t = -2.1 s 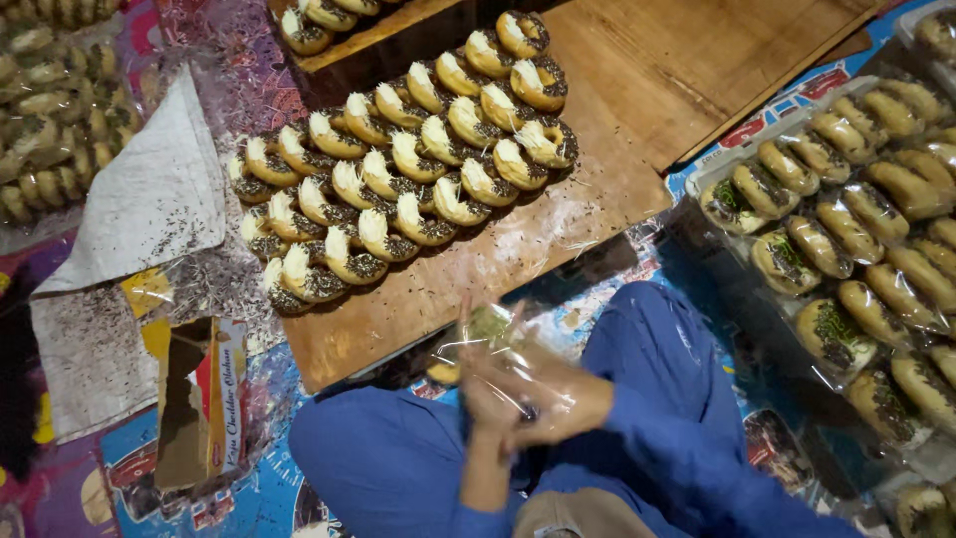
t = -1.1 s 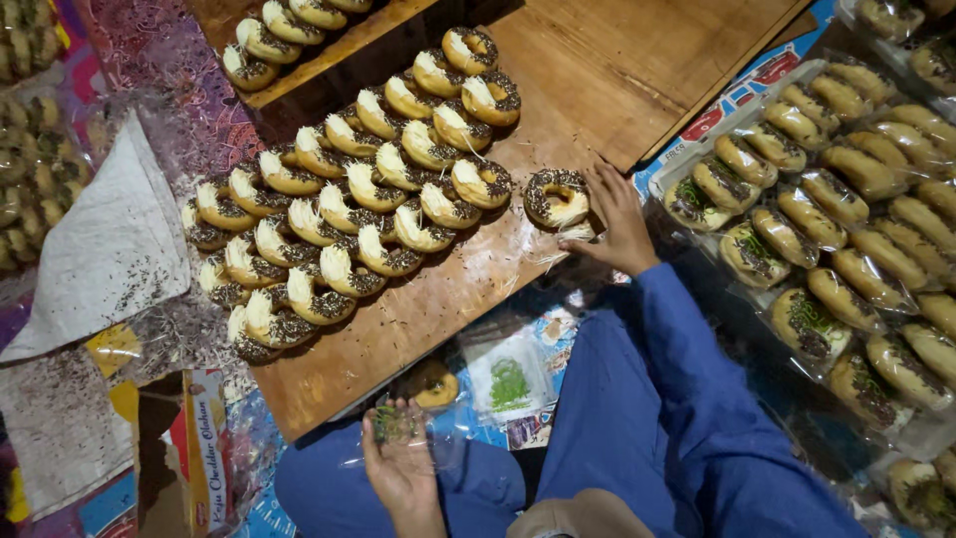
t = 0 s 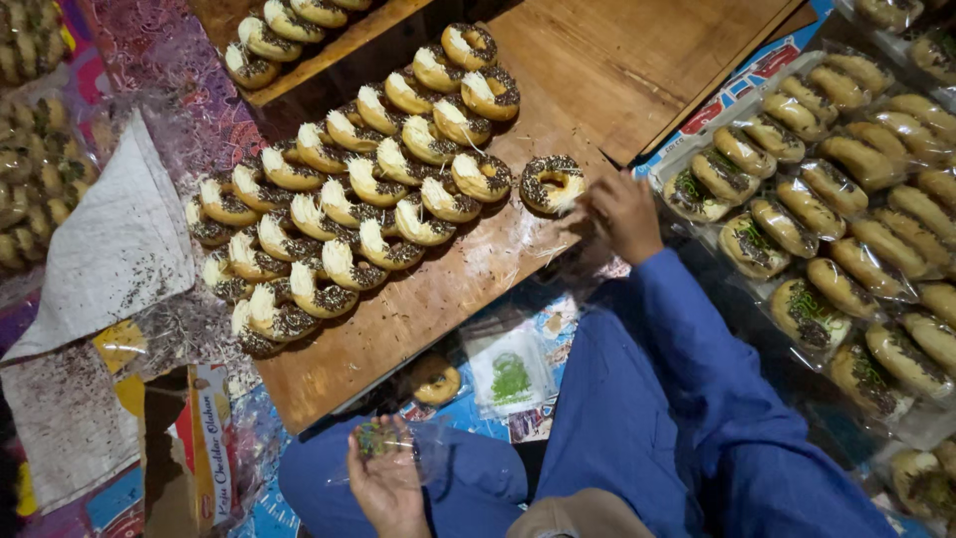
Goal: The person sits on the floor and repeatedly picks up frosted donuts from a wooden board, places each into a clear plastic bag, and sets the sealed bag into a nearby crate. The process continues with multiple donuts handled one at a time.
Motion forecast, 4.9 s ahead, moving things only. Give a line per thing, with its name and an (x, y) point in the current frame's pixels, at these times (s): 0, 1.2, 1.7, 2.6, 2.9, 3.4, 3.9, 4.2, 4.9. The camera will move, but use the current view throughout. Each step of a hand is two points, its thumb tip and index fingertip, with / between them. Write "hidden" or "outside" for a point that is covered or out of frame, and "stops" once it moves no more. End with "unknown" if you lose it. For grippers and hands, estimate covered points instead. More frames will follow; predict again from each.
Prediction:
cheese and chocolate sprinkle donut: (553, 185) (497, 343) (417, 387) (517, 513) (488, 472) (456, 466) (381, 428) (409, 441) (433, 386)
clear plastic bag with green logo: (388, 445) (413, 344) (415, 369) (526, 489) (498, 455) (463, 463) (384, 430) (412, 443) (433, 386)
clear plastic bag with green logo: (509, 375) (509, 375) (509, 375) (509, 375) (509, 375) (509, 375) (509, 375) (509, 375) (524, 341)
left hand: (350, 440)/(359, 429) (349, 389)/(380, 342) (365, 419)/(381, 344) (474, 460)/(474, 465) (446, 473)/(451, 453) (378, 518)/(355, 482) (340, 483)/(338, 481) (372, 452)/(369, 460) (554, 396)/(551, 369)
right hand: (582, 210)/(581, 201) (504, 370)/(565, 282) (432, 437)/(456, 346) (490, 485)/(445, 466) (537, 358)/(519, 342) (452, 482)/(452, 444) (421, 428)/(421, 435) (477, 393)/(484, 384) (523, 372)/(509, 346)

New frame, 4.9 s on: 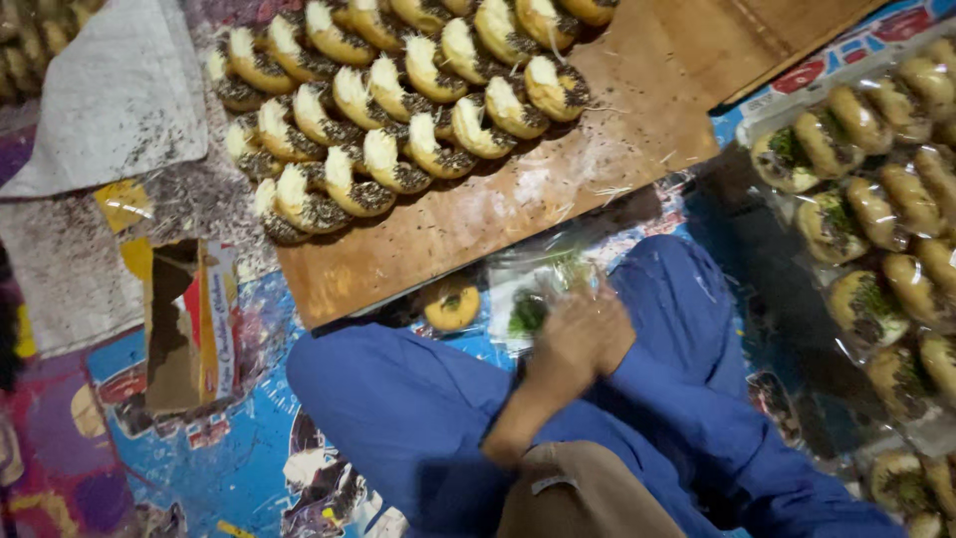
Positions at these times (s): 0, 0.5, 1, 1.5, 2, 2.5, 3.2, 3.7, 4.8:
cheese and chocolate sprinkle donut: (557, 88) (557, 88) (611, 80) (540, 289) (467, 326) (541, 459) (457, 390) (411, 401) (462, 328)
clear plastic bag with green logo: (568, 278) (426, 304) (415, 304) (430, 282) (456, 332) (542, 477) (449, 398) (409, 405) (462, 328)
left hand: (598, 338)/(600, 311) (399, 290)/(406, 281) (375, 302)/(385, 291) (384, 291)/(407, 259) (427, 315)/(431, 287) (503, 394)/(507, 396) (429, 424)/(409, 373) (378, 384)/(378, 386) (512, 322)/(497, 303)
right hand: (563, 308)/(555, 280) (534, 181)/(573, 145) (600, 128)/(689, 47) (550, 317)/(634, 203) (482, 372)/(468, 361) (522, 427)/(491, 408) (484, 400)/(481, 358) (458, 344)/(452, 346) (560, 316)/(554, 309)

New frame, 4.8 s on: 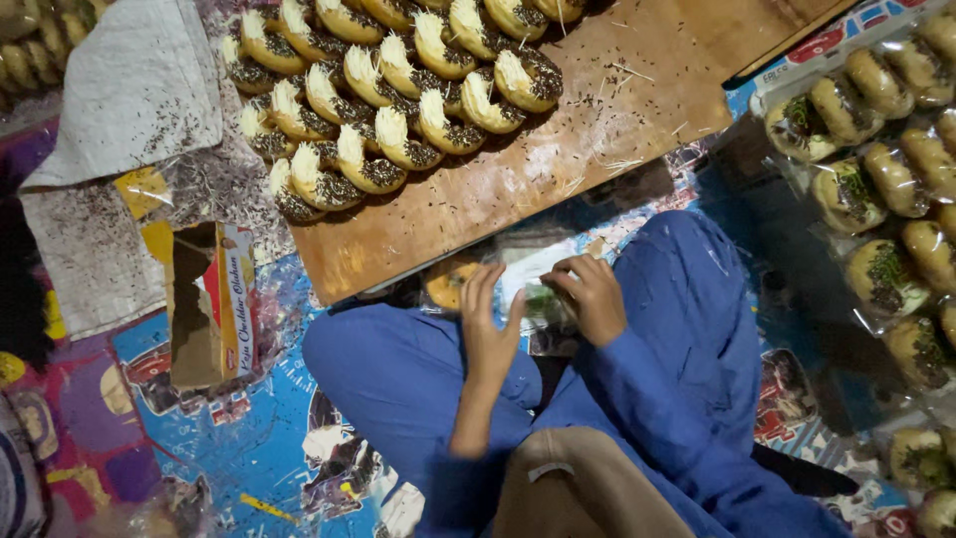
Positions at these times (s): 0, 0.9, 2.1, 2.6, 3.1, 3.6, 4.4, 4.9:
cheese and chocolate sprinkle donut: (529, 79) (529, 79) (558, 90) (579, 100) (481, 291) (472, 301) (535, 383) (491, 357)
clear plastic bag with green logo: (538, 296) (554, 303) (433, 287) (414, 280) (467, 288) (461, 303) (533, 388) (488, 361)
left hand: (512, 295)/(497, 276) (531, 282)/(537, 281) (379, 284)/(405, 268) (361, 290)/(402, 244) (414, 310)/(424, 243) (457, 312)/(461, 254) (516, 382)/(511, 382) (464, 359)/(476, 325)
right hand: (561, 290)/(554, 282) (591, 312)/(583, 282) (550, 117)/(607, 47) (552, 143)/(627, 48) (492, 341)/(531, 240) (507, 359)/(503, 356) (552, 373)/(529, 347) (536, 371)/(527, 351)

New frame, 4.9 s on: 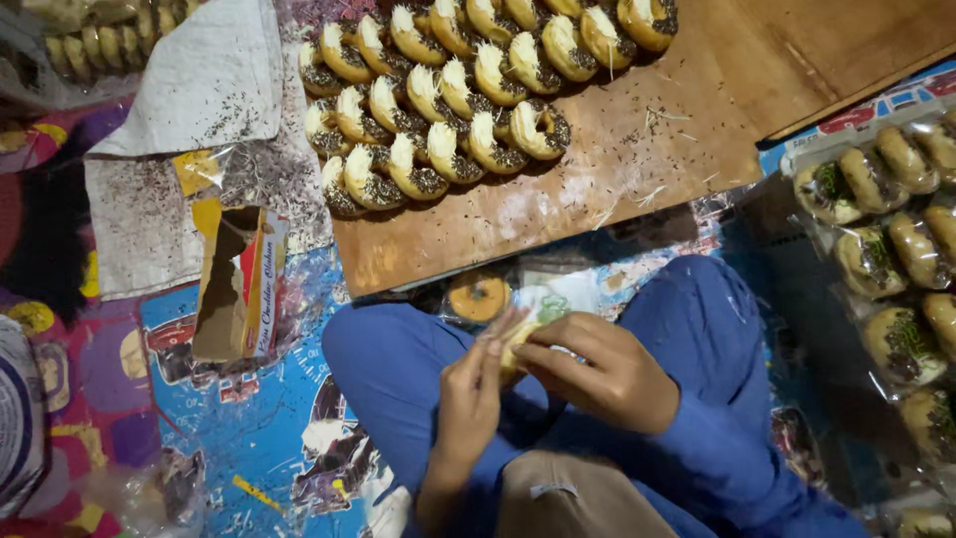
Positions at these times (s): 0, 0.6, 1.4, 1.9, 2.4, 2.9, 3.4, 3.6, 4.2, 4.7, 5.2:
cheese and chocolate sprinkle donut: hidden hidden hidden hidden hidden hidden hidden hidden (554, 285) (505, 288) (513, 294)
cheese and chocolate sprinkle donut: (478, 294) (478, 294) (478, 294) (478, 294) (491, 304) (504, 314) (485, 301) hidden hidden hidden hidden
cheese and chocolate sprinkle donut: (517, 348) (505, 353) (503, 380) (423, 348) (479, 301) (479, 284) (462, 281) (484, 304) (721, 253) outside outside
clear plastic bag with green logo: hidden hidden hidden hidden hidden hidden hidden hidden (554, 285) (505, 288) (513, 294)
clear plastic bag with green logo: (478, 294) (478, 294) (478, 294) (478, 294) (491, 304) (504, 314) (485, 301) hidden hidden hidden hidden
clear plastic bag with green logo: (517, 348) (509, 347) (504, 388) (424, 352) (479, 302) (475, 286) (459, 282) (481, 304) (720, 256) outside outside
left hand: (494, 343)/(508, 314) (477, 353)/(489, 333) (463, 331)/(474, 334) (387, 373)/(388, 377) (454, 314)/(432, 308) (481, 318)/(465, 303) (464, 281)/(452, 278) (495, 312)/(470, 299) (598, 342)/(590, 306) (531, 298)/(488, 277) (548, 306)/(506, 283)
right hand: (561, 364)/(556, 342) (631, 276)/(632, 254) (524, 321)/(510, 347) (466, 353)/(466, 362) (495, 310)/(512, 290) (512, 316)/(524, 284) (485, 255)/(499, 257) (508, 288)/(510, 282) (783, 250)/(785, 228) outside (879, 263)/(924, 233)

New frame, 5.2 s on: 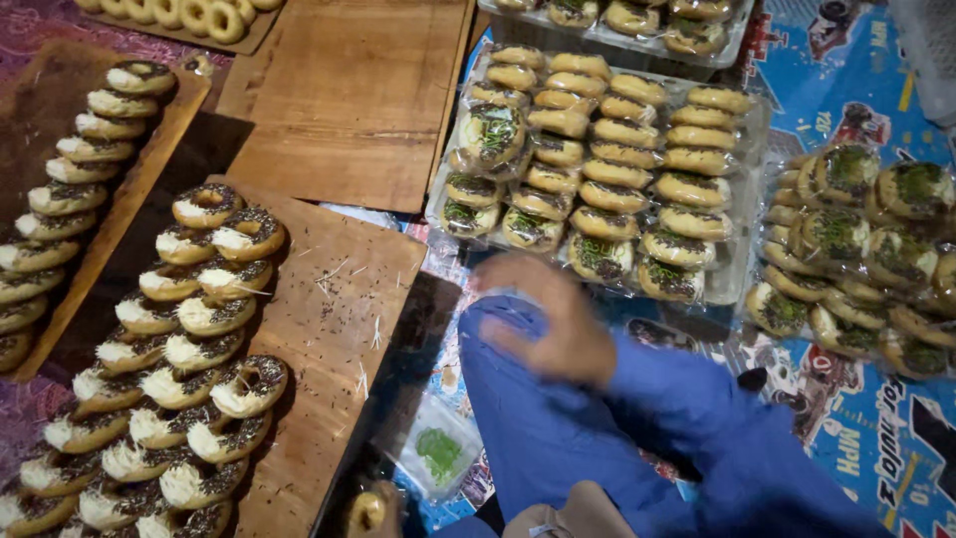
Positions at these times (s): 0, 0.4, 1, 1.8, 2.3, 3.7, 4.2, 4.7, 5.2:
cheese and chocolate sprinkle donut: (369, 513) (449, 522) hidden hidden hidden hidden hidden hidden hidden
cheese and chocolate sprinkle donut: (490, 138) (490, 138) (490, 138) (474, 136) (472, 159) stops
cheese and chocolate sprinkle donut: (249, 386) (249, 386) (249, 386) (249, 386) (249, 386) (237, 392) (295, 345) outside outside
donut in clear plastic bag: hidden (475, 521) (513, 61) (505, 62) hidden hidden hidden hidden hidden
clear plastic bag with green logo: (369, 513) (449, 522) hidden hidden hidden hidden hidden hidden hidden
clear plastic bag with green logo: (490, 138) (490, 138) (490, 138) (474, 136) (472, 159) stops
clear plastic bag with green logo: (438, 451) (438, 451) (438, 451) (438, 451) (438, 451) outside outside outside outside
left hand: (403, 490)/(360, 504) (396, 508)/(413, 453) outside/(379, 495) outside (403, 517)/(389, 506) outside outside outside outside
right hand: (485, 335)/(482, 297) outside/(428, 516) (514, 52)/(530, 52) (493, 193)/(460, 144) (443, 405)/(437, 391) (222, 448)/(248, 364) (318, 379)/(287, 305) outside/(280, 533) outside

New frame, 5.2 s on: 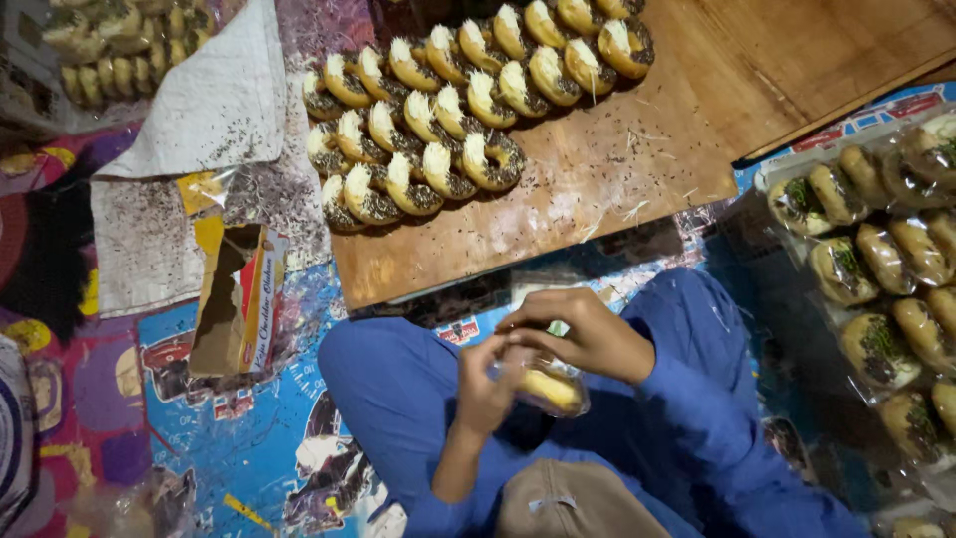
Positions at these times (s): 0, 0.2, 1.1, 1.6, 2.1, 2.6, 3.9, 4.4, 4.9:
cheese and chocolate sprinkle donut: (550, 389) (558, 393) (545, 398) (489, 359) (504, 372) (435, 328) (483, 309) stops
clear plastic bag with green logo: (550, 389) (558, 392) (544, 397) (488, 360) (504, 377) (435, 330) (483, 309) stops
clear plastic bag with green logo: (550, 299) (550, 299) (550, 299) (550, 299) (550, 299) (550, 299) (541, 300) (590, 243) (434, 287)
left hand: (511, 344)/(516, 328) (528, 354)/(539, 348) (519, 382)/(519, 382) (469, 356)/(489, 342) (467, 349)/(470, 335) (410, 345)/(405, 356) (592, 329)/(576, 298) (616, 352)/(614, 313) (399, 295)/(409, 287)
right hand: (521, 344)/(510, 320) (535, 360)/(528, 329) (552, 398)/(523, 355) (669, 275)/(690, 244) (514, 362)/(528, 336) (480, 340)/(477, 349) (580, 347)/(571, 334) (562, 303)/(567, 251) (477, 175)/(535, 120)

